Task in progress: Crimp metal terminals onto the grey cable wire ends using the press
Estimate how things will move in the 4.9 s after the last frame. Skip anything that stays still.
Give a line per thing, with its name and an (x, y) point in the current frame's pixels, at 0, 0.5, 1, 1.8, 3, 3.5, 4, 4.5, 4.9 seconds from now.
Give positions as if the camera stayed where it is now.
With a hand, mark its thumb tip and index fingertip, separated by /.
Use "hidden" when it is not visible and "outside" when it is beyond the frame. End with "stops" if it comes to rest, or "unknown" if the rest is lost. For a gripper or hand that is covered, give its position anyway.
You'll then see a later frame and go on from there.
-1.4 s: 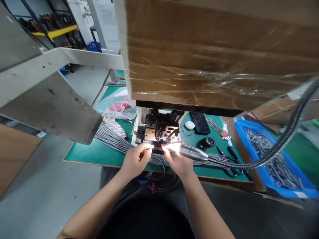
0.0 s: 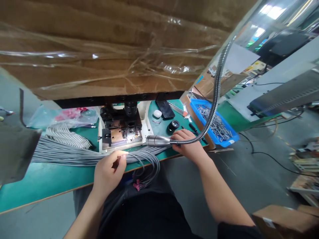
grey cable with red wire ends: (141, 162) (140, 162) (155, 161) (134, 163) (138, 168) (137, 165) stops
left hand: (123, 156)/(126, 156) (126, 158)/(129, 157) (152, 182)/(155, 166) (128, 151)/(126, 153) (130, 152)/(130, 159) (130, 150)/(130, 158) (129, 148)/(131, 155) (130, 148)/(133, 156) (130, 148)/(133, 156)
right hand: (173, 141)/(170, 140) (175, 149)/(171, 148) (155, 176)/(155, 177) (132, 166)/(139, 178) (131, 147)/(135, 153) (130, 146)/(134, 152) (131, 144)/(134, 147) (131, 144)/(134, 148) (133, 144)/(134, 151)

